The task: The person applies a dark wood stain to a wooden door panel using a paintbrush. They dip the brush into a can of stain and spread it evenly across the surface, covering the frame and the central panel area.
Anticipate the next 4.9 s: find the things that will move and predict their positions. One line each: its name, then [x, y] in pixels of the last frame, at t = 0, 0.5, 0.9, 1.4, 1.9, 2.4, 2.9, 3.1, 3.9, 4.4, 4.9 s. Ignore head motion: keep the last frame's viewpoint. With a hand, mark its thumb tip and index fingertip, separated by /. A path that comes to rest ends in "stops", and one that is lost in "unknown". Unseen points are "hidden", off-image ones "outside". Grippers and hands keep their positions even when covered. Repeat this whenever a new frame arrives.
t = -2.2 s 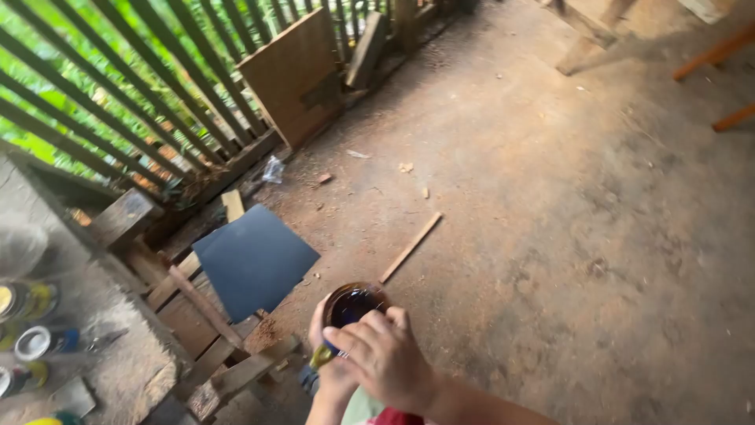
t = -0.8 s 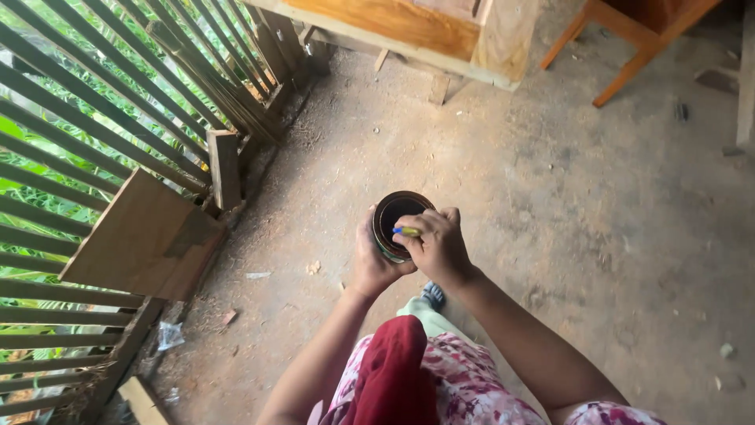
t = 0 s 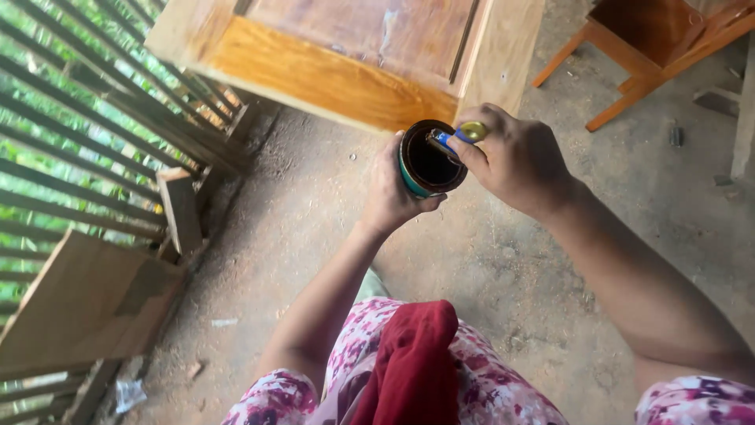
yellow and green can of wood stain: [431, 159] [440, 102] [451, 87] [482, 87] [500, 90] [412, 29] [383, 17] [384, 20] [391, 43] stops
paintbrush with blue and yellow handle: [451, 138] [434, 0] outside outside [603, 14] [605, 144] [503, 109] [502, 107] [512, 119] [495, 123] [507, 127]
left hand: [439, 197]/[396, 132] [430, 91]/[410, 14] [445, 78]/outside [480, 79]/outside [501, 79]/[498, 2] [440, 13]/outside [411, 8]/outside [410, 12]/outside [362, 290]/[332, 291] [395, 324]/[369, 324] [384, 346]/[360, 350]
right hand: [452, 139]/[467, 123] [432, 14]/[440, 0] outside [511, 8]/outside [608, 18]/[615, 8] [653, 146]/[635, 149] [520, 90]/[521, 93] [504, 100]/[516, 92] [512, 131]/[518, 125] [494, 131]/[499, 135] [512, 126]/[512, 130]

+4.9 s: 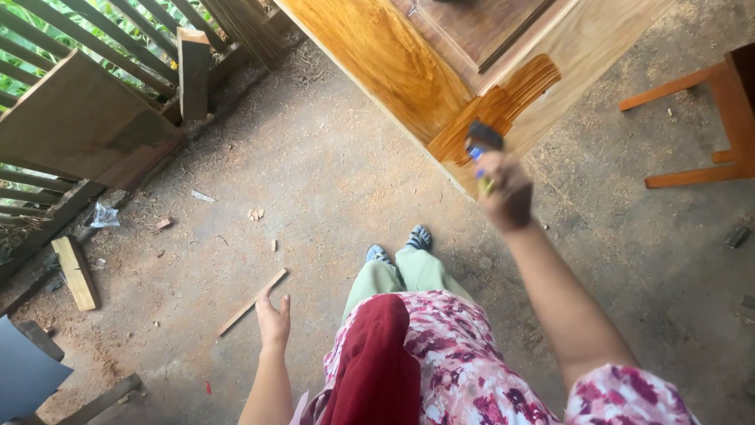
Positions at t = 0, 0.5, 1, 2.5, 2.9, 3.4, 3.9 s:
paintbrush with blue and yellow handle: [483, 153] [572, 119] [503, 197] [482, 156] [606, 57] [500, 197] [587, 99]
left hand: [287, 296]/[266, 288] [303, 308]/[285, 303] [364, 306]/[346, 302] [373, 320]/[358, 320] [371, 321]/[357, 320] [372, 316]/[358, 314] [371, 323]/[358, 322]
right hand: [488, 156]/[484, 160] [584, 108]/[602, 104] [504, 203]/[510, 203] [476, 169]/[480, 165] [612, 45]/[626, 40] [499, 207]/[505, 206] [584, 95]/[593, 98]

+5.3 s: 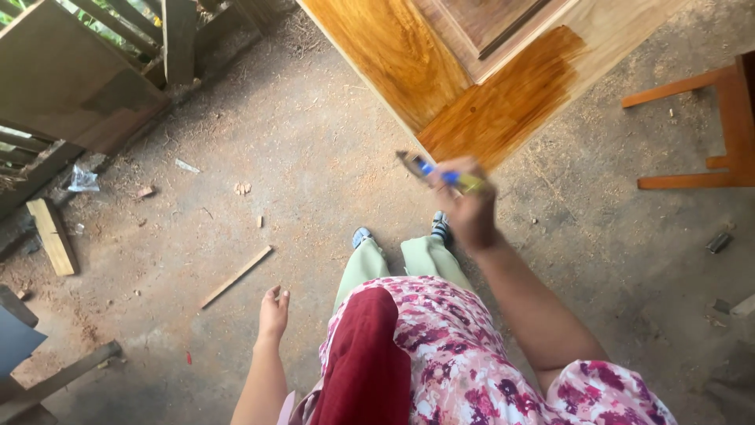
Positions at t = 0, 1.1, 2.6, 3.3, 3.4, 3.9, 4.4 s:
paintbrush with blue and yellow handle: [434, 174] outside [539, 105] [471, 123] [446, 165] [656, 46] [489, 193]
left hand: [287, 290]/[277, 284] [391, 325]/[378, 323] [379, 297]/[367, 294] [369, 289]/[359, 285] [368, 286]/[358, 283] [364, 282]/[353, 278] [365, 279]/[355, 276]
right hand: [432, 174]/[441, 174] outside [530, 109]/[541, 108] [461, 135]/[461, 137] [438, 177]/[439, 178] [664, 33]/[673, 37] [493, 200]/[492, 203]

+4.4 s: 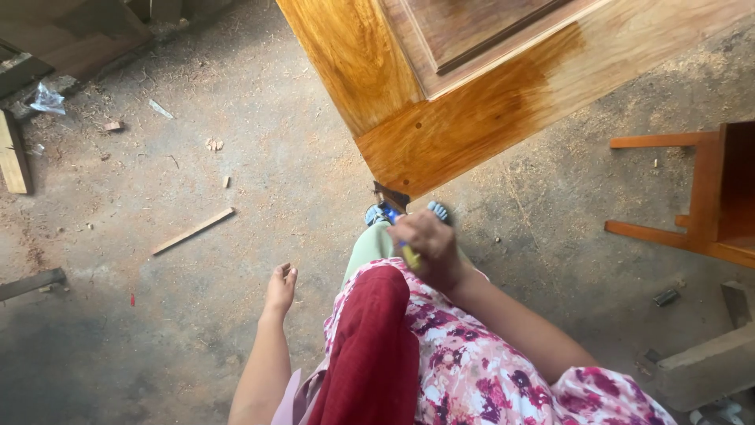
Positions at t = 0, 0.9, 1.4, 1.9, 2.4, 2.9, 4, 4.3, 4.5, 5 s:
paintbrush with blue and yellow handle: [395, 221] [525, 146] [688, 26] [537, 55] [471, 23] [470, 64] [399, 23] [384, 34] [396, 2] outside
left hand: [294, 268]/[287, 263] [359, 281]/[348, 277] [381, 276]/[376, 269] [578, 332]/[598, 294] [406, 313]/[414, 314] [440, 326]/[446, 325] [196, 383]/[211, 376] [132, 357]/[149, 356] [105, 324]/[119, 324] [9, 106]/[35, 118]
right hand: [398, 229]/[395, 232] [519, 154]/[530, 151] [684, 13]/[691, 18] [534, 48]/[546, 38] [476, 13]/[491, 7] [469, 64]/[474, 48] [398, 19]/[401, 10] [379, 29]/[385, 19] [398, 6]/outside outside

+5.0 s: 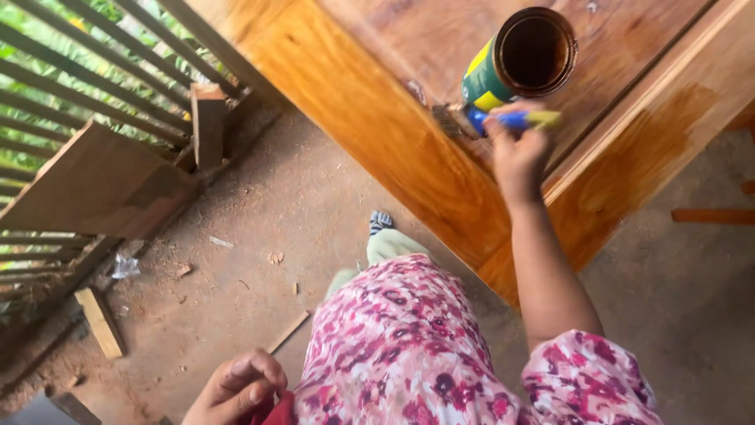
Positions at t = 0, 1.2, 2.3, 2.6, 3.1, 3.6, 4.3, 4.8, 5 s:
yellow and green can of wood stain: [518, 64] [518, 64] [518, 64] [518, 64] [518, 64] [518, 64] [492, 19] stops
paintbrush with blue and yellow handle: [490, 120] [404, 33] outside outside [468, 117] [525, 167] [571, 178] [548, 160] [576, 168]
left hand: [261, 388]/[271, 384] [183, 87]/[183, 103] [141, 58]/[146, 77] [135, 46]/[139, 62] [160, 38]/[178, 51] [457, 83]/outside [481, 47]/outside outside outside
right hand: [493, 111]/[509, 107] [402, 36]/[408, 31] outside outside [473, 122]/[482, 117] [530, 170]/[535, 169] [579, 174]/[582, 178] [551, 159]/[559, 161] [574, 165]/[587, 172]

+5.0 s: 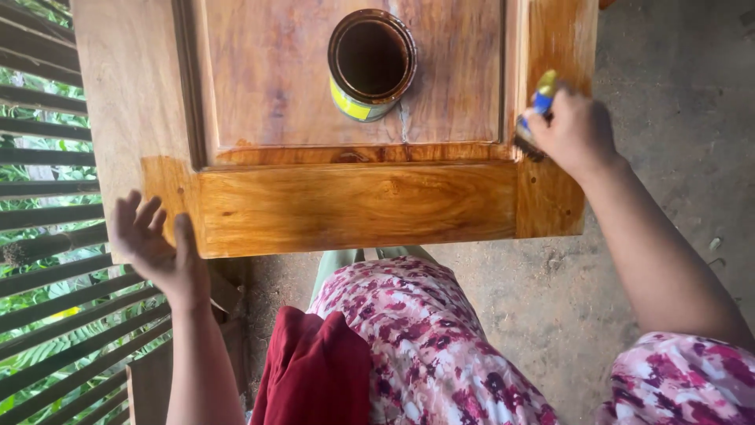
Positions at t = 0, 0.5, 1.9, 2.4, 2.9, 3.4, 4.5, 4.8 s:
paintbrush with blue and yellow handle: [537, 113] [558, 90] [546, 150] [527, 106] [527, 124] [541, 138] [524, 154] [542, 139]
left hand: [185, 213]/[125, 204] [162, 281]/[116, 282] [131, 276]/[95, 269] [158, 293]/[125, 287] [174, 298]/[142, 294] [199, 299]/[178, 293] [251, 342]/[242, 333] [250, 341]/[240, 333]
right hand: [533, 112]/[548, 110] [563, 75]/[575, 80] [552, 145]/[558, 154] [526, 86]/[535, 97] [508, 121]/[523, 126] [535, 129]/[546, 131] [510, 149]/[533, 153] [527, 132]/[548, 141]

